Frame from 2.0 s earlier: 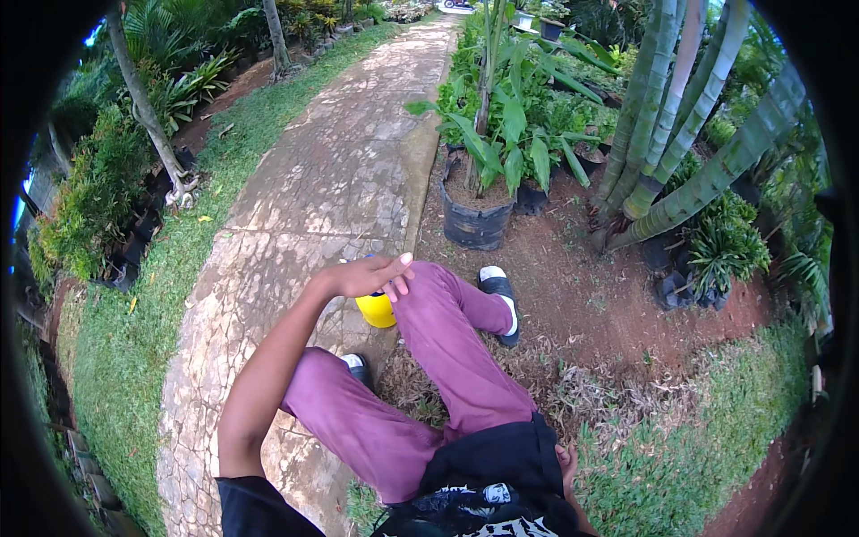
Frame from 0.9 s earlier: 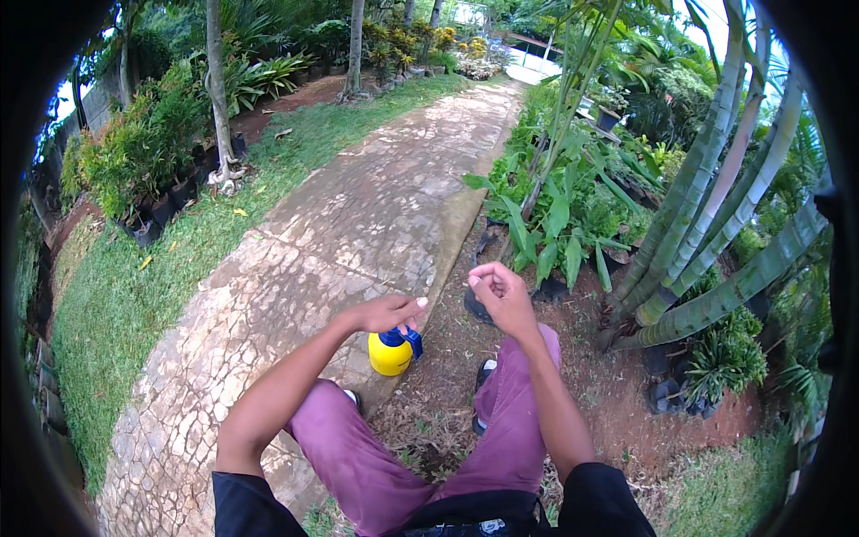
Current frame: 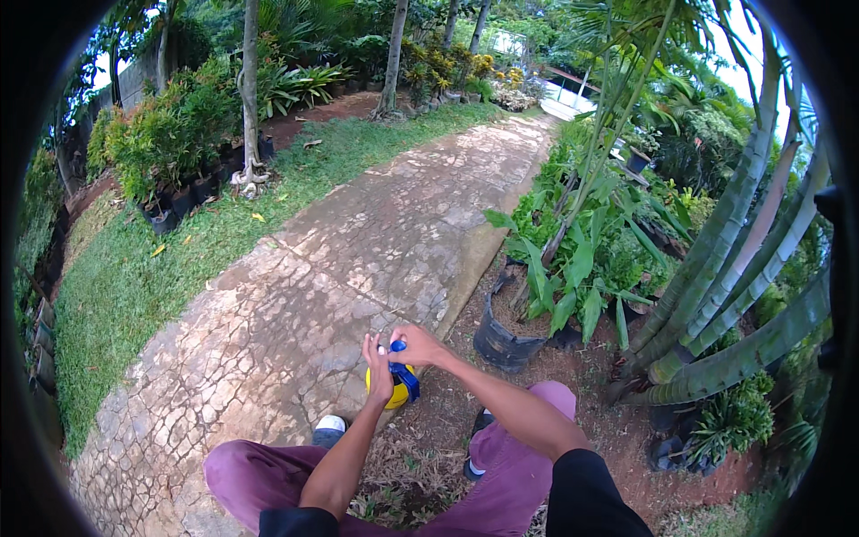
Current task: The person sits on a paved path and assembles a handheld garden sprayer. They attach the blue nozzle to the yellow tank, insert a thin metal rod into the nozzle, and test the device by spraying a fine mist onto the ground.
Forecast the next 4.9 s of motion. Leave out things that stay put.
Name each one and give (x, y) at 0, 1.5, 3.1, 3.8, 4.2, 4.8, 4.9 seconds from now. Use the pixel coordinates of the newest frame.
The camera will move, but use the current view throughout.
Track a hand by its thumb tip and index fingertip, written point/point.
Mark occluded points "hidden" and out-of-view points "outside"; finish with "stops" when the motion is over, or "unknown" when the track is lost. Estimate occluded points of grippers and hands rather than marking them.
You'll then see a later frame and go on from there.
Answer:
yellow and blue garden sprayer: (395, 381) (389, 386) (394, 400) (396, 409) (404, 408) (376, 406) (352, 403)
left hand: (383, 350)/(378, 335) (389, 354)/(388, 346) (389, 359)/(389, 353) (403, 362)/(405, 365) (419, 368)/(420, 378) (353, 375)/(366, 381) (334, 376)/(346, 381)
right hand: (386, 353)/(398, 348) (379, 316)/(403, 344) (384, 346)/(397, 367) (396, 367)/(400, 384) (416, 369)/(415, 391) (392, 405)/(386, 428) (368, 417)/(370, 431)

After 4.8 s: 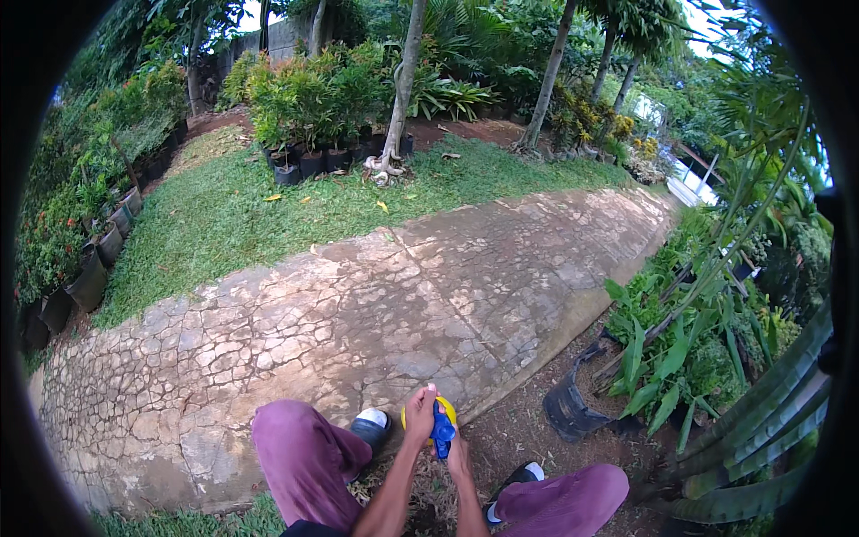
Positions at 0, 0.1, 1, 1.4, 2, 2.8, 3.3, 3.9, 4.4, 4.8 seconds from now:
yellow and blue garden sprayer: (438, 423) (418, 412) (381, 405) (387, 410) (379, 402) (376, 402) (377, 400) (375, 403) (371, 403) (369, 405)
left hand: (430, 387)/(438, 396) (411, 381)/(419, 390) (359, 379)/(368, 389) (375, 380)/(381, 389) (384, 373)/(388, 383) (365, 375)/(373, 380) (365, 374)/(373, 380) (363, 373)/(372, 381) (354, 377)/(359, 373) (347, 373)/(355, 371)
right hand: (452, 428)/(434, 446) (425, 429)/(418, 442) (379, 426)/(379, 438) (391, 424)/(387, 440) (388, 419)/(381, 435) (385, 416)/(381, 434) (385, 414)/(382, 432) (382, 417)/(378, 432) (372, 420)/(370, 434) (371, 423)/(366, 434)

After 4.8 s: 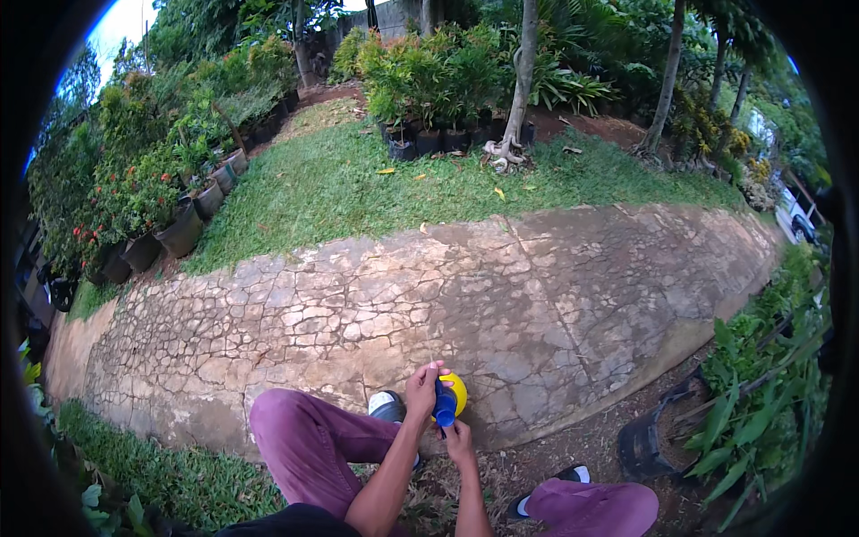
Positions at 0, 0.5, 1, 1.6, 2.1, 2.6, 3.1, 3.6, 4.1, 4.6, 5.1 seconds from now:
left hand: (433, 364)/(442, 363) (440, 366)/(445, 365) (438, 364)/(444, 365) (442, 366)/(445, 366) (443, 365)/(447, 367) (442, 365)/(447, 366) (446, 364)/(447, 366) (447, 365)/(455, 365) (448, 364)/(458, 368) (451, 365)/(457, 368) (457, 367)/(467, 373)

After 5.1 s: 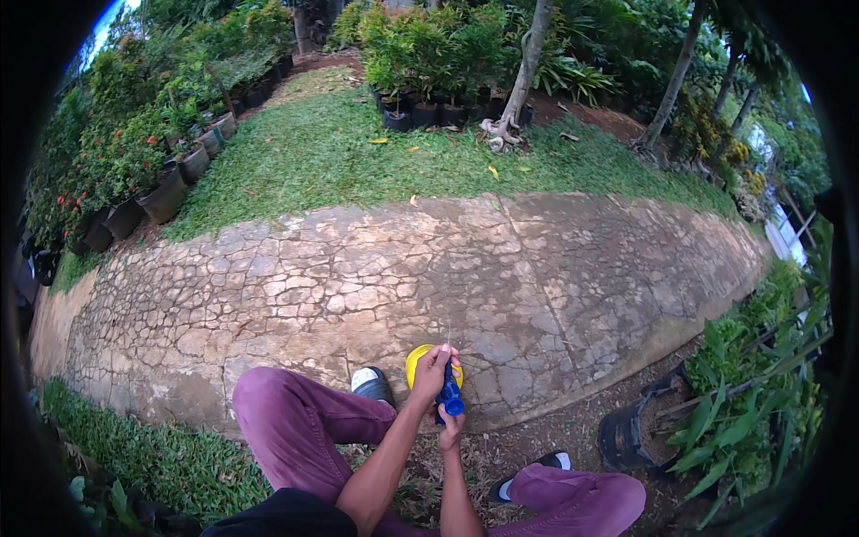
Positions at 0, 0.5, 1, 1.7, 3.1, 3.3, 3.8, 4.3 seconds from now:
yellow and blue garden sprayer: (444, 379) (443, 381) (447, 383) (455, 394) (460, 393) stops
left hand: (447, 346)/(456, 353) (458, 351)/(460, 358) (458, 351)/(467, 360) (452, 350)/(459, 355) (454, 352)/(459, 357) (459, 354)/(464, 358) (459, 354)/(463, 357) (469, 358)/(470, 359)
right hand: (442, 407)/(436, 409) (435, 411)/(429, 407) (447, 411)/(435, 413) (447, 411)/(433, 420) (466, 410)/(447, 420) (469, 410)/(451, 421) (467, 406)/(452, 420) (477, 410)/(457, 419)

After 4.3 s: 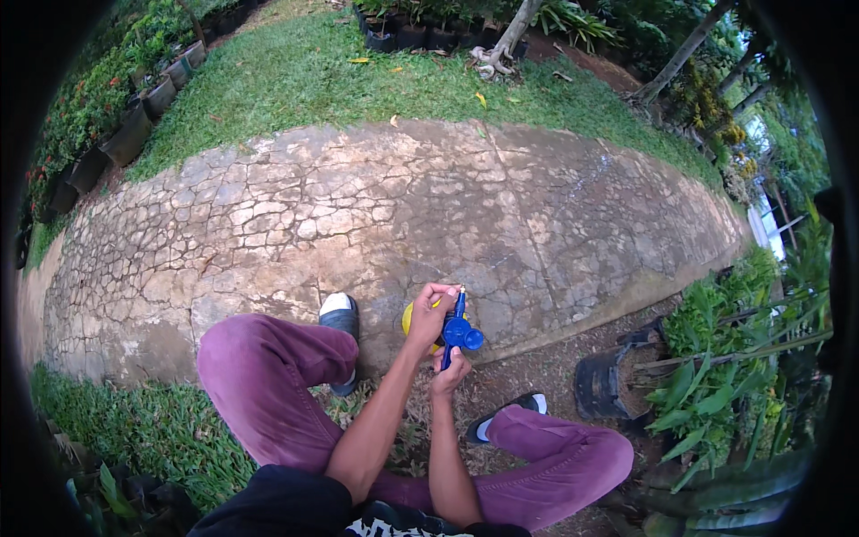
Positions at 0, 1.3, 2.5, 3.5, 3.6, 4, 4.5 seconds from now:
left hand: (453, 290)/(453, 291) (485, 308)/(486, 307) (479, 305)/(482, 307) (477, 305)/(480, 304) (476, 305)/(478, 303) (470, 297)/(472, 299) (483, 283)/(482, 288)
right hand: (460, 347)/(438, 356) (485, 355)/(460, 360) (477, 352)/(452, 360) (472, 350)/(448, 358) (471, 350)/(448, 357) (471, 349)/(447, 356) (464, 348)/(440, 356)

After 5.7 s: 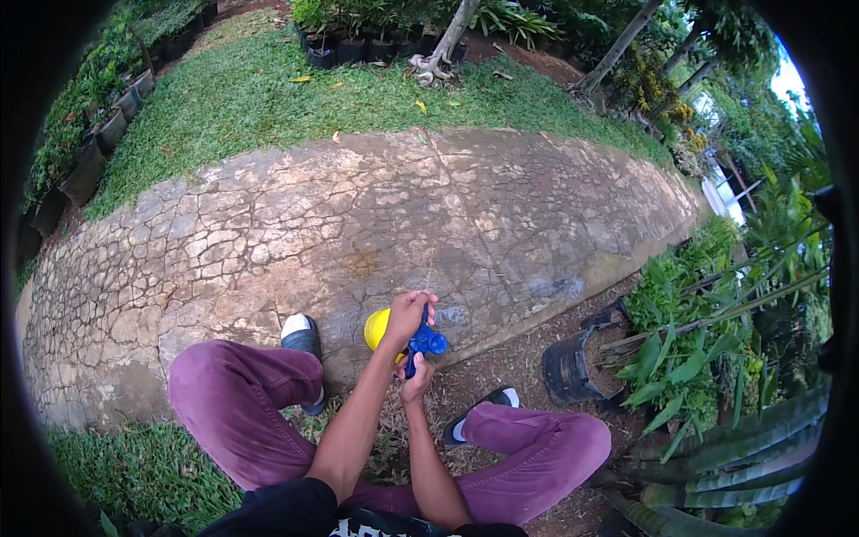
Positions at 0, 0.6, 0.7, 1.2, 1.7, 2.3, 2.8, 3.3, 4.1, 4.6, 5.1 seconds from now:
left hand: (429, 293)/(434, 301) (426, 292)/(431, 297) (426, 290)/(432, 298) (427, 290)/(430, 298) (425, 287)/(425, 294) (425, 287)/(426, 298) (424, 286)/(426, 298) (420, 286)/(421, 296) (393, 286)/(400, 295) (412, 285)/(414, 290) (453, 314)/(453, 315)
right hand: (422, 353)/(401, 366) (423, 353)/(400, 367) (423, 353)/(400, 367) (422, 353)/(399, 367) (421, 353)/(398, 368) (420, 352)/(398, 367) (420, 352)/(397, 367) (417, 352)/(396, 367) (404, 349)/(389, 366) (415, 348)/(437, 328) (465, 344)/(462, 351)

